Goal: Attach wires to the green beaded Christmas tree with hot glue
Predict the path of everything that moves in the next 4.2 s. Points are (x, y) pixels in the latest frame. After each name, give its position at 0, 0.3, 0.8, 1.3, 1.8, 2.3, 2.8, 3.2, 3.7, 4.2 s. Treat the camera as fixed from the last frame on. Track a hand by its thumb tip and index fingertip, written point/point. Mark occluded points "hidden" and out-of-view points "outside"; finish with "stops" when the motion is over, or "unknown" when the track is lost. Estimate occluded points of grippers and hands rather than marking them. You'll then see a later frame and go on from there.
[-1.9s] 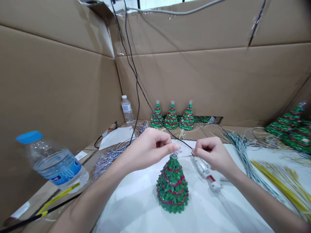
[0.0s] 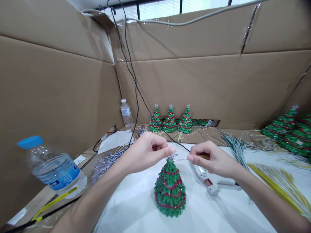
awl with wooden handle: (197, 157) (195, 157) (191, 157) (194, 157) (193, 158) (193, 158) (191, 159) (192, 160) (189, 163) (190, 161)
left hand: (179, 150)/(162, 160) (180, 149)/(160, 159) (181, 152)/(160, 159) (179, 149)/(159, 159) (176, 149)/(163, 161) (174, 156)/(168, 162) stops
right hand: (185, 162)/(200, 167) (185, 166)/(196, 163) (186, 160)/(188, 167) (197, 156)/(196, 161) (195, 157)/(195, 162) (194, 159)/(195, 161) (192, 158)/(194, 162) (187, 160)/(191, 168) (182, 164)/(187, 174) (181, 163)/(193, 174)

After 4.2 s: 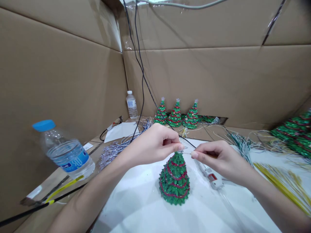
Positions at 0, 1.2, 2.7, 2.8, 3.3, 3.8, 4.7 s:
awl with wooden handle: (199, 154) (193, 155) (210, 158) (211, 159) (212, 158) (208, 166) (207, 167)
left hand: (184, 148)/(178, 154) (184, 147)/(175, 155) (178, 150)/(176, 156) (177, 151)/(176, 157) (171, 149)/(172, 155) (173, 146)/(178, 148) (184, 151)/(176, 158)
right hand: (190, 155)/(201, 167) (193, 155)/(196, 164) (202, 159)/(205, 167) (204, 160)/(205, 167) (213, 160)/(209, 166) (209, 166)/(201, 170) (219, 175)/(208, 173)

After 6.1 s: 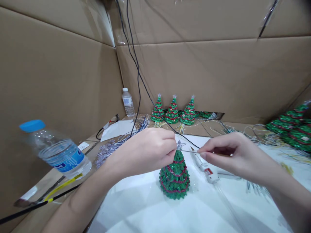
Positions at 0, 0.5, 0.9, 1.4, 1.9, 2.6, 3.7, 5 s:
awl with wooden handle: (206, 153) (205, 152) (201, 161) (197, 174) (202, 152) (200, 157) (242, 179) (238, 179)
left hand: (172, 148)/(167, 156) (170, 148)/(168, 155) (170, 149)/(167, 156) (172, 148)/(167, 157) (167, 152)/(162, 160) (165, 155)/(160, 164) (159, 135)/(158, 141) (160, 146)/(160, 151)
right hand: (201, 156)/(202, 165) (200, 157)/(202, 164) (209, 167)/(204, 172) (207, 186)/(204, 201) (202, 151)/(205, 166) (196, 161)/(195, 162) (235, 178)/(232, 180) (231, 178)/(226, 181)

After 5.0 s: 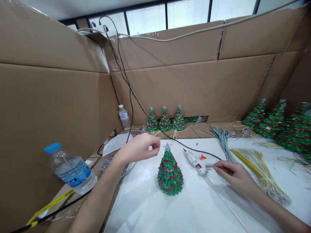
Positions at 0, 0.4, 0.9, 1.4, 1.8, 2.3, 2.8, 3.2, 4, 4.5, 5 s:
awl with wooden handle: (220, 168) (220, 168) (220, 168) (220, 169) (220, 170) (220, 171) (221, 172) (221, 172) (221, 173) (221, 171) (227, 179)
left hand: (156, 150)/(156, 153) (162, 154)/(161, 156) (158, 150)/(158, 155) (150, 139)/(148, 144) (152, 137)/(161, 129) (169, 146)/(175, 144) (172, 147)/(172, 149) (170, 147)/(171, 149) (170, 147)/(169, 149) (169, 145)/(168, 148) (169, 146)/(167, 150)
right hand: (214, 167)/(213, 171) (214, 169)/(212, 172) (214, 169)/(213, 172) (214, 170)/(212, 172) (214, 170)/(211, 173) (214, 172)/(213, 175) (215, 172)/(213, 175) (215, 173)/(213, 175) (216, 173)/(214, 176) (216, 172)/(213, 174) (223, 178)/(223, 180)

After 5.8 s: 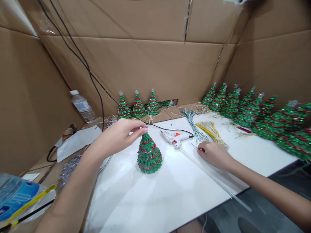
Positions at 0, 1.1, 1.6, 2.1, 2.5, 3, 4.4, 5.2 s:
right hand: (200, 149)/(201, 153) (202, 140)/(202, 134) (202, 140)/(201, 135) unknown

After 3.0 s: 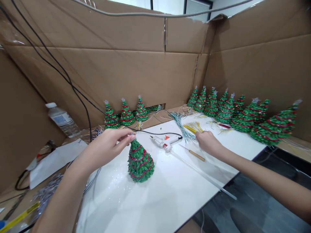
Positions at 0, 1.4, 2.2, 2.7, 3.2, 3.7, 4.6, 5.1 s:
green and white wire: hidden hidden (183, 127) (196, 96) (188, 98) (183, 95) (181, 99) (180, 100)
right hand: (195, 142)/(196, 136) (188, 130)/(186, 129) (181, 130)/(180, 128) (177, 109)/(174, 115) (171, 103)/(166, 103) (169, 99)/(164, 98) (169, 101)/(165, 102) (168, 102)/(164, 101)

